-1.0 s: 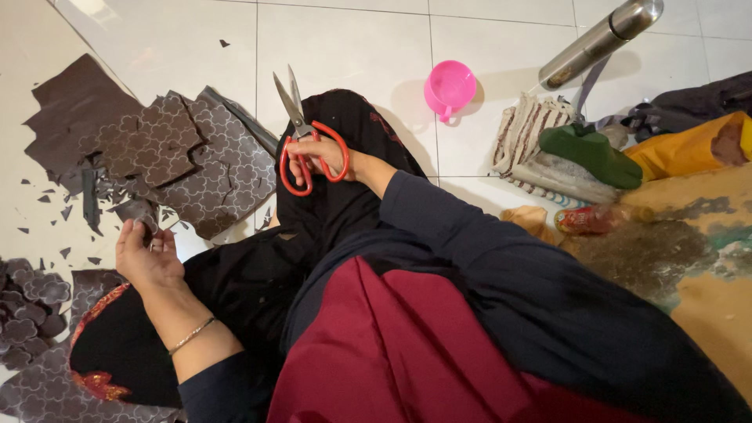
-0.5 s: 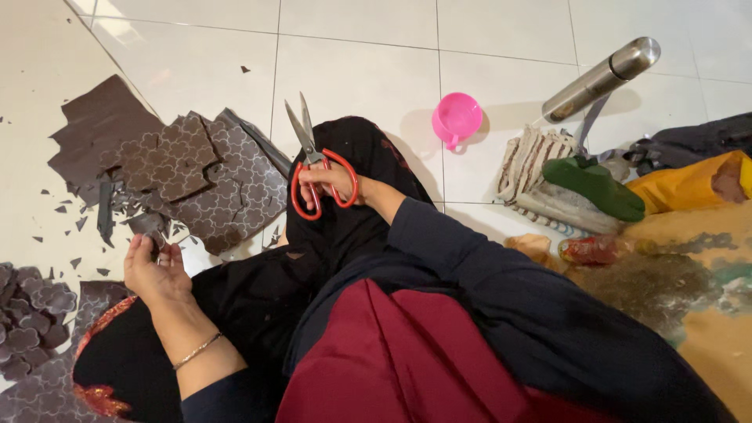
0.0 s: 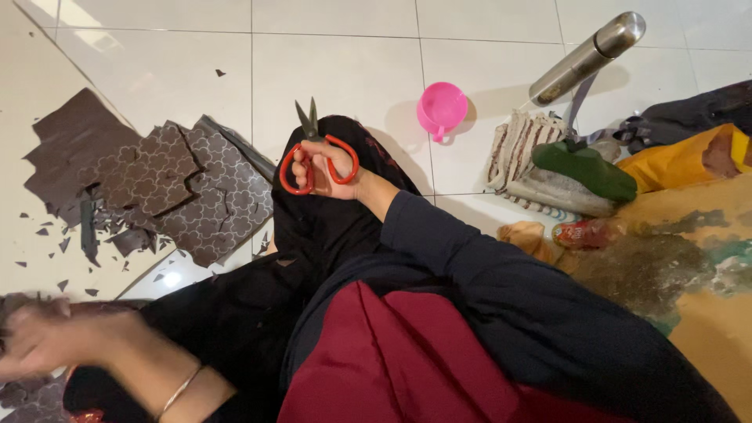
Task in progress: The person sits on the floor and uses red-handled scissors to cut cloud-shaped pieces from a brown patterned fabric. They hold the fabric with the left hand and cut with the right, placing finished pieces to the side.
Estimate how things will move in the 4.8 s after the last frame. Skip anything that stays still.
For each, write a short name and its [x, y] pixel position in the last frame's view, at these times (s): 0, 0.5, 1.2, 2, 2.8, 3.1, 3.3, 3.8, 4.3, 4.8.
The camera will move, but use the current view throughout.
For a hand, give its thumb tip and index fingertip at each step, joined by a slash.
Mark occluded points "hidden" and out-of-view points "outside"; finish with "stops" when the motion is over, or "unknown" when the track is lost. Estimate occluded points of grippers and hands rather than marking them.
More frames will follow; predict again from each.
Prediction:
red-handled scissors: [314, 141] [314, 141] [314, 144] [271, 149] [236, 136] [240, 131] [238, 145] [236, 177] stops
small brown cloud-shaped fabric piece: [26, 308] hidden hidden [186, 183] [222, 175] [229, 181] [196, 184] [188, 179] [190, 175] [197, 174]
right hand: [299, 136]/[292, 156] [301, 135]/[294, 155] [280, 151]/[274, 174] [255, 173]/[258, 185] [234, 171]/[231, 160] [233, 164]/[233, 156] [233, 162]/[237, 167] [235, 181]/[245, 193] [231, 182]/[247, 195] [230, 176]/[248, 193]

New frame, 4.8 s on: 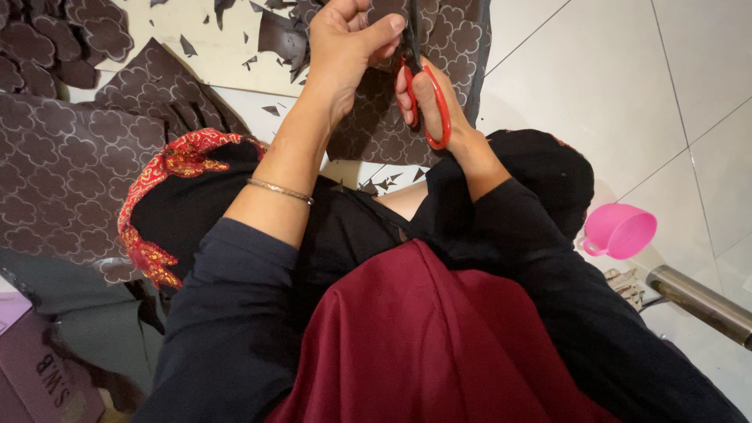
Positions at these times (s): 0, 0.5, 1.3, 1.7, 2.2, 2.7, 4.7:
red-handled scissors: [414, 66] [417, 66] [419, 64] [420, 66] [419, 65] [419, 63] [461, 36]
left hand: [396, 18]/[384, 3] [397, 18]/[393, 9] [386, 21]/[380, 22] [379, 19]/[374, 22] [372, 17]/[368, 18] [378, 16]/[374, 16] unknown
right hand: [423, 76]/[403, 87] [428, 77]/[407, 90] [434, 75]/[419, 94] [437, 74]/[423, 98] [436, 74]/[424, 98] [435, 71]/[421, 98] [485, 23]/[450, 63]

